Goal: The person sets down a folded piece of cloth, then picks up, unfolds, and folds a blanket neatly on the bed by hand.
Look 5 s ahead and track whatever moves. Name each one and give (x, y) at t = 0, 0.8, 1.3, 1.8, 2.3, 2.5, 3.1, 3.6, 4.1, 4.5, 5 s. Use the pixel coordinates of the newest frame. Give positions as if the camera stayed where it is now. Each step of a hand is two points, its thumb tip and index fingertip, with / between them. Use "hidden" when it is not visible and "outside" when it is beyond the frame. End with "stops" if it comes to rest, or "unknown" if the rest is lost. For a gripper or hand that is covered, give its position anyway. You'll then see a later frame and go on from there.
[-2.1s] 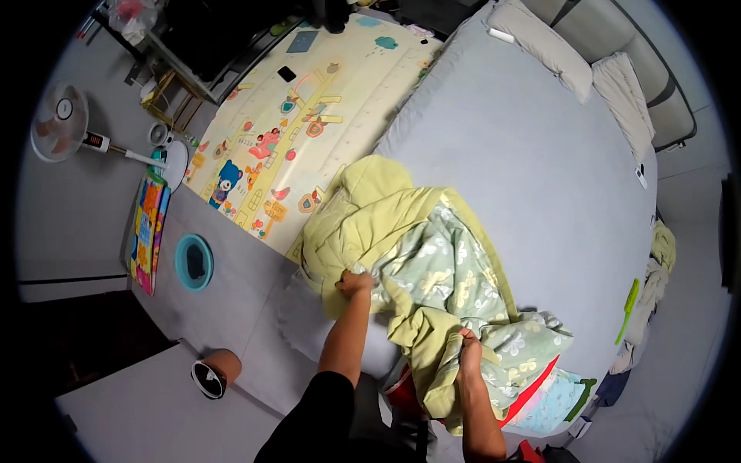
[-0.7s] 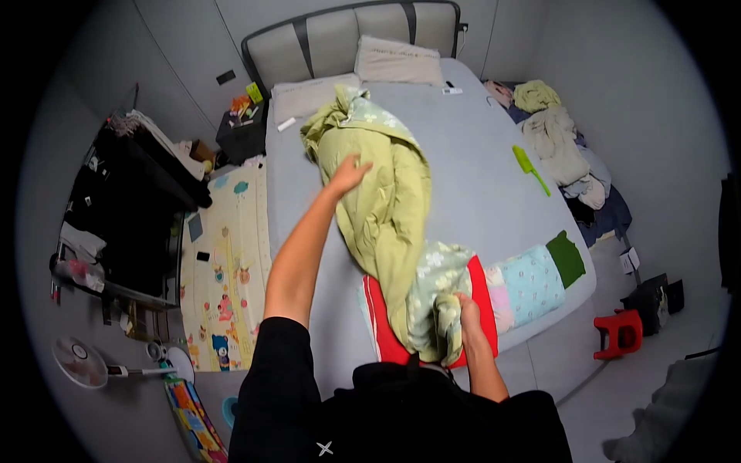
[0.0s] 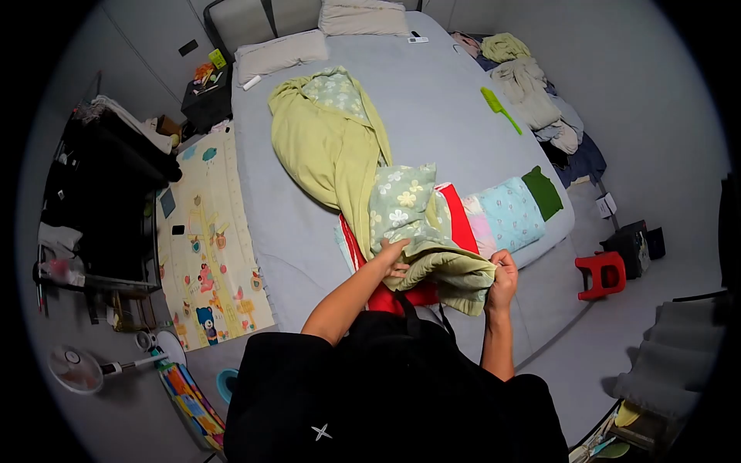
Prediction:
green floral blanket: (365, 185) (445, 257) (463, 270) (446, 258) (463, 272) (473, 276) (481, 278) (486, 278) (491, 285) (472, 270) (479, 267)
left hand: (409, 239)/(393, 242) (471, 296)/(474, 290) (459, 298)/(461, 285) (437, 328)/(430, 321) (467, 310)/(464, 295) (485, 326)/(485, 321) (507, 343)/(515, 335) (502, 344)/(502, 339) (507, 357)/(505, 352) (479, 335)/(476, 332) (466, 317)/(463, 313)
right hand: (493, 266)/(493, 265) (551, 333)/(551, 331) (548, 336)/(548, 333) (511, 361)/(513, 348) (533, 351)/(536, 339) (538, 352)/(543, 341) (545, 348)/(552, 344) (545, 350)/(552, 346) (550, 343)/(558, 339) (538, 348)/(543, 349) (564, 343)/(573, 345)

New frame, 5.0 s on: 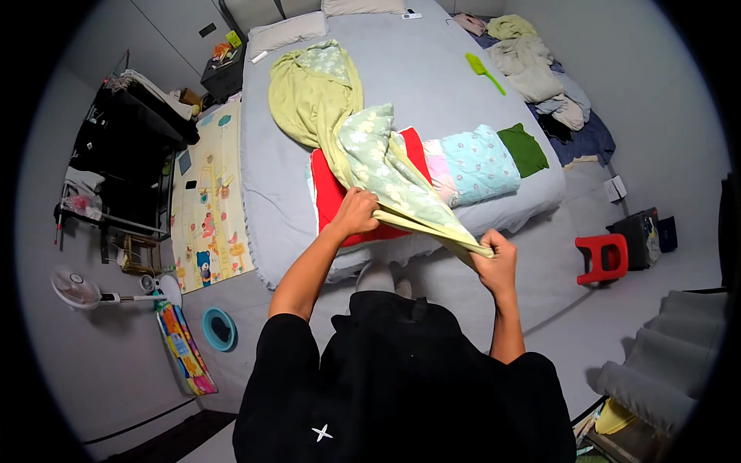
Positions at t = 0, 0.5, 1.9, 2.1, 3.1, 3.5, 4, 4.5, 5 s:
green floral blanket: (357, 145) (344, 105) (314, 54) (319, 51) (296, 72) (300, 81) (298, 88) (298, 88) (314, 78)
left hand: (373, 217)/(371, 213) (338, 150)/(342, 147) (212, 63)/(207, 64) (229, 64)/(222, 65) (311, 91)/(311, 86) (326, 95)/(325, 93) (320, 106)/(322, 105) (325, 110)/(327, 107) (333, 107)/(338, 104)
right hand: (474, 246)/(487, 252) (515, 153)/(529, 157) (456, 67)/(466, 65) (493, 65)/(501, 65) (353, 91)/(355, 78) (339, 107)/(338, 96) (337, 109)/(333, 109) (339, 102)/(346, 100) (376, 90)/(385, 88)

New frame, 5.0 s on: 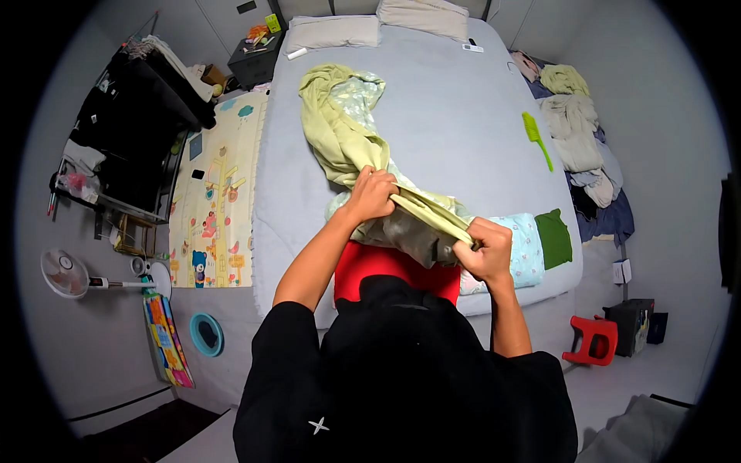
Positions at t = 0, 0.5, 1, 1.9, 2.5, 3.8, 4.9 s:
green floral blanket: (376, 164) (400, 177) (349, 163) (351, 192) (351, 191) (375, 191) (336, 206)
left hand: (388, 199)/(394, 195) (391, 176)/(394, 173) (276, 143)/(278, 127) (413, 237)/(404, 233) (384, 228)/(383, 209) (360, 201)/(374, 189) (248, 182)/(255, 173)
right hand: (463, 241)/(475, 242) (504, 234)/(509, 239) (464, 203)/(461, 207) (413, 244)/(410, 223) (434, 229)/(437, 222) (458, 213)/(449, 233) (382, 262)/(395, 267)

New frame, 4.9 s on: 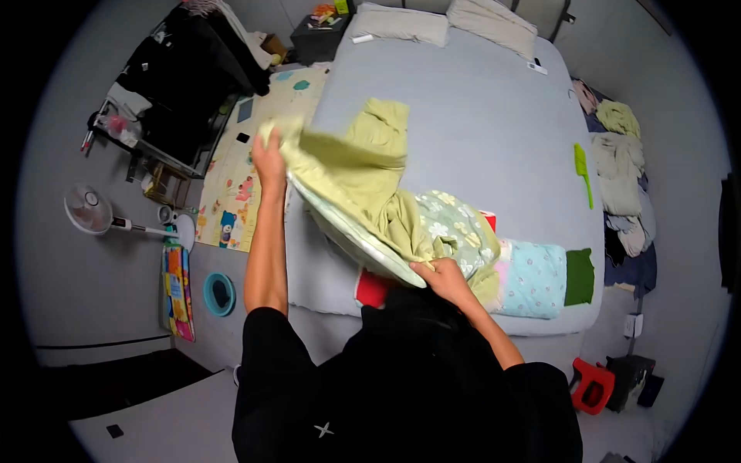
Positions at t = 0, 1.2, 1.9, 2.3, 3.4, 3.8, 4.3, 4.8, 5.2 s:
green floral blanket: (382, 203) (377, 211) (400, 206) (404, 204) (391, 216) (396, 219) (395, 220) (391, 221) (389, 223)
left hand: (297, 159)/(305, 152) (265, 217)/(264, 216) (440, 276)/(460, 249) (406, 250)/(410, 238) (395, 254)/(391, 254) (407, 264)/(407, 258) (410, 268)/(408, 262) (404, 253)/(404, 246) (402, 271)/(403, 263)
right hand: (416, 268)/(426, 274) (418, 267)/(432, 269) (432, 284)/(440, 280) (436, 269)/(437, 255) (419, 269)/(426, 264) (413, 292)/(411, 287) (423, 267)/(423, 260) (412, 276)/(410, 270) (419, 269)/(419, 264)

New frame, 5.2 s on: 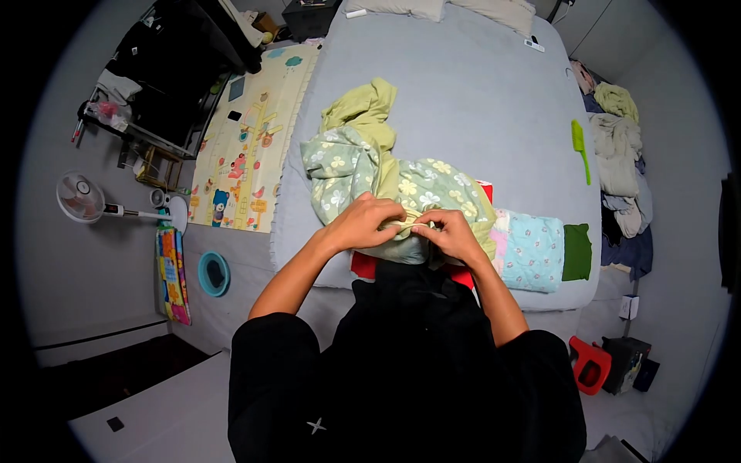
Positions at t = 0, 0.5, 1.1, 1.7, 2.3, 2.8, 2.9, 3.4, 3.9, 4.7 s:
green floral blanket: (384, 181) (388, 170) (398, 170) (402, 163) (429, 171) (439, 169) (431, 169) (391, 146) (387, 153) (412, 184)
left hand: (399, 230)/(400, 222) (424, 229)/(420, 211) (432, 218)/(424, 216) (442, 235)/(434, 224) (419, 189)/(401, 177) (381, 155)/(367, 142) (391, 145)/(374, 144) (417, 189)/(403, 184) (413, 204)/(408, 196) (376, 172)/(375, 171)
right hand: (417, 229)/(417, 224) (435, 221)/(437, 217) (438, 228)/(442, 224) (455, 229)/(467, 228) (521, 204)/(540, 220) (576, 159)/(584, 179) (552, 164)/(562, 166) (429, 189)/(429, 162) (428, 202)/(435, 196) (499, 210)/(514, 217)

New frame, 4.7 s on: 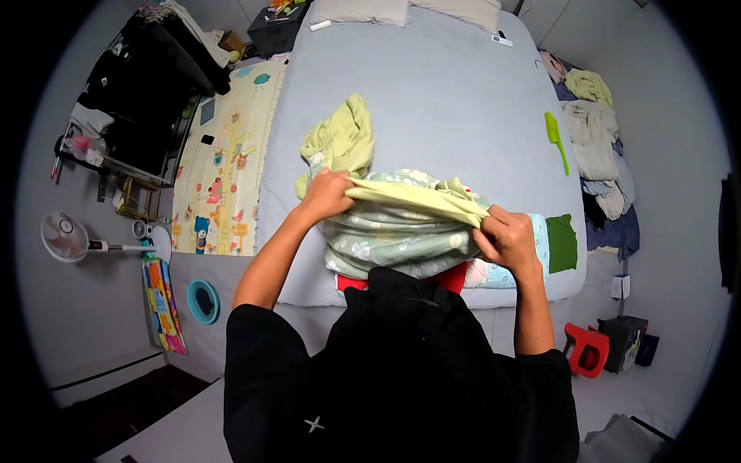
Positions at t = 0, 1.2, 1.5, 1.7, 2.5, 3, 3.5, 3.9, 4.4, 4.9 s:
green floral blanket: (388, 208) (383, 205) (394, 210) (400, 214) (397, 195) (398, 211) (392, 203) (388, 204) (388, 202) (399, 212)
left hand: (351, 197)/(350, 195) (412, 274)/(408, 244) (400, 249)/(395, 232) (389, 226)/(390, 209) (288, 56)/(281, 51) (380, 202)/(368, 207) (401, 241)/(402, 234) (401, 250)/(394, 247) (404, 259)/(389, 249) (370, 217)/(367, 206)
right hand: (478, 227)/(493, 233) (439, 264)/(442, 261) (440, 278)/(443, 276) (432, 288)/(437, 286) (453, 251)/(458, 253) (422, 251)/(419, 243) (415, 245)/(414, 238) (407, 250)/(411, 242) (417, 253)/(430, 251) (478, 228)/(492, 233)

